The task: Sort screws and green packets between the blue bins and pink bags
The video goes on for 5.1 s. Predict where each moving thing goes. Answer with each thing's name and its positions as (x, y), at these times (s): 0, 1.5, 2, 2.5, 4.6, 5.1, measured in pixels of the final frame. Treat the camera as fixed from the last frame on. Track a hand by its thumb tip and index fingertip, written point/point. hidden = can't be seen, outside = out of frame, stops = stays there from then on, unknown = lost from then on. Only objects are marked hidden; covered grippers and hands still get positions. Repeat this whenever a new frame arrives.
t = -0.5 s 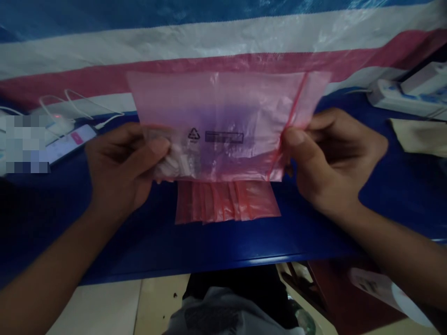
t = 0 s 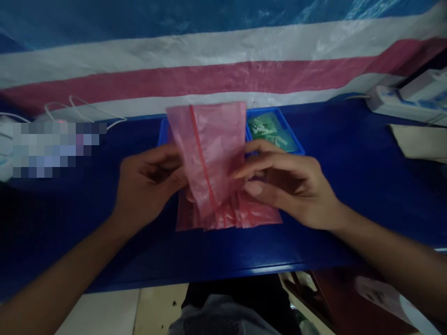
pink zip bag with parts: (210, 156) (183, 134) (186, 144) (183, 146) stops
pink zip bag with parts: (260, 212) (260, 212) (247, 203) (244, 200) hidden hidden
right hand: (250, 175)/(233, 180) (234, 187)/(238, 194) (247, 199)/(243, 192) (282, 193)/(261, 218) unknown

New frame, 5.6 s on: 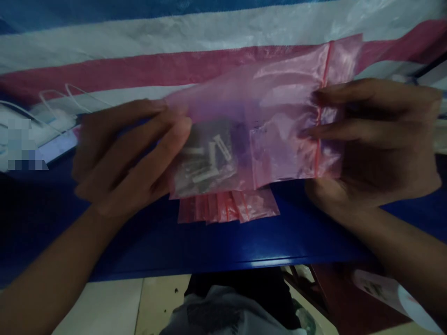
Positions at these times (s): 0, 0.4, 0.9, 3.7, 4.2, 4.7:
pink zip bag with parts: (255, 126) (230, 147) (228, 169) (183, 132) stops
pink zip bag with parts: (256, 205) (256, 205) (256, 205) (245, 188) (261, 180) (280, 149)
left hand: (191, 148)/(177, 125) (198, 134)/(186, 148) unknown
right hand: (317, 177)/(306, 136) (272, 140)/(277, 150) (249, 168)/(236, 155) (245, 198)/(228, 190) (279, 193)/(266, 209) (273, 175)/(297, 151)

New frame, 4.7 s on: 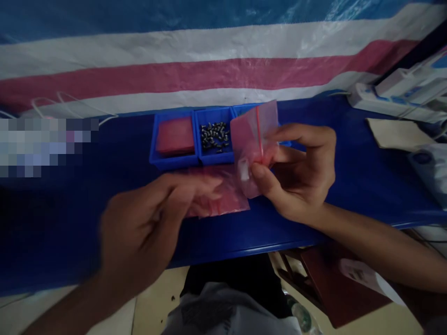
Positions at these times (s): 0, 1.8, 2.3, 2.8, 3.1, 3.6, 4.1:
pink zip bag with parts: (254, 147) (219, 133) (199, 125) (204, 162) (187, 135) (172, 132) (173, 128)
pink zip bag with parts: (229, 195) (229, 195) (229, 195) (229, 195) (229, 195) (229, 195) (224, 174)
right hand: (250, 169)/(264, 147) (271, 149)/(253, 143) (252, 143)/(259, 157) (241, 174)/(227, 184) (234, 172)/(216, 157) (223, 195)/(212, 183) (234, 180)/(208, 166)

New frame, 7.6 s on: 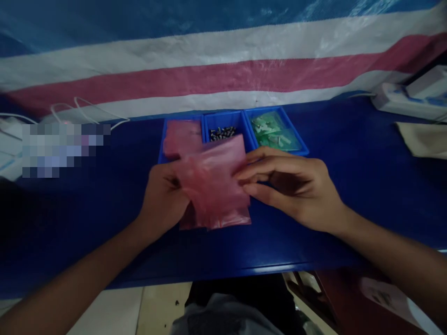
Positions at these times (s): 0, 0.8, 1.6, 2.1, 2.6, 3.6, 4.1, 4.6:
pink zip bag with parts: (213, 181) (182, 132) (191, 137) hidden hidden hidden hidden hidden
pink zip bag with parts: hidden (220, 203) (236, 194) (232, 121) (229, 132) (234, 138) (233, 136) (234, 171)
left hand: (217, 164)/(202, 187) (178, 148)/(190, 140) (204, 167)/(211, 135) (208, 164)/(187, 140) (198, 156)/(180, 144) unknown
right hand: (246, 187)/(237, 182) (226, 221)/(209, 205) (262, 189)/(239, 195) (280, 149)/(300, 129) (280, 153)/(309, 99) (283, 176)/(297, 165) (304, 171)/(295, 164) (293, 162)/(287, 155)

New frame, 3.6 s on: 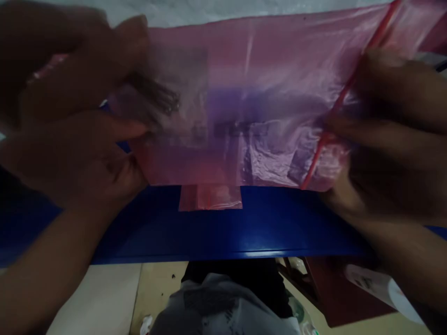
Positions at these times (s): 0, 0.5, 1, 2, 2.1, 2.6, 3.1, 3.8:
pink zip bag with parts: (248, 104) (249, 98) (244, 146) (180, 94) stops
pink zip bag with parts: (219, 197) (219, 197) (219, 197) (219, 197) (219, 197) (219, 183) (245, 161) (254, 117)

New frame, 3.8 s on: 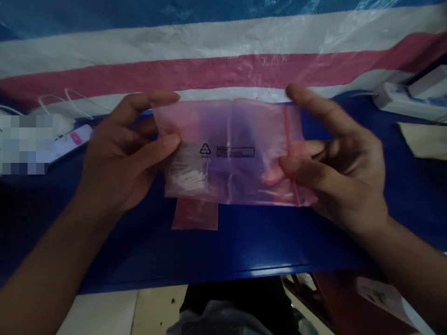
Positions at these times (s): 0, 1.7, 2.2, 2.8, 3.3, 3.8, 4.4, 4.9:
pink zip bag with parts: (234, 154) (239, 125) (234, 120) (231, 152) (221, 186) (221, 194) (175, 125) (181, 124)
right hand: (274, 161)/(286, 90) (316, 172)/(311, 151) (304, 137)/(306, 157) (269, 182)/(240, 184) (244, 186)/(220, 186) (240, 175)/(239, 182) (211, 257)/(187, 223) (215, 232)/(206, 222)

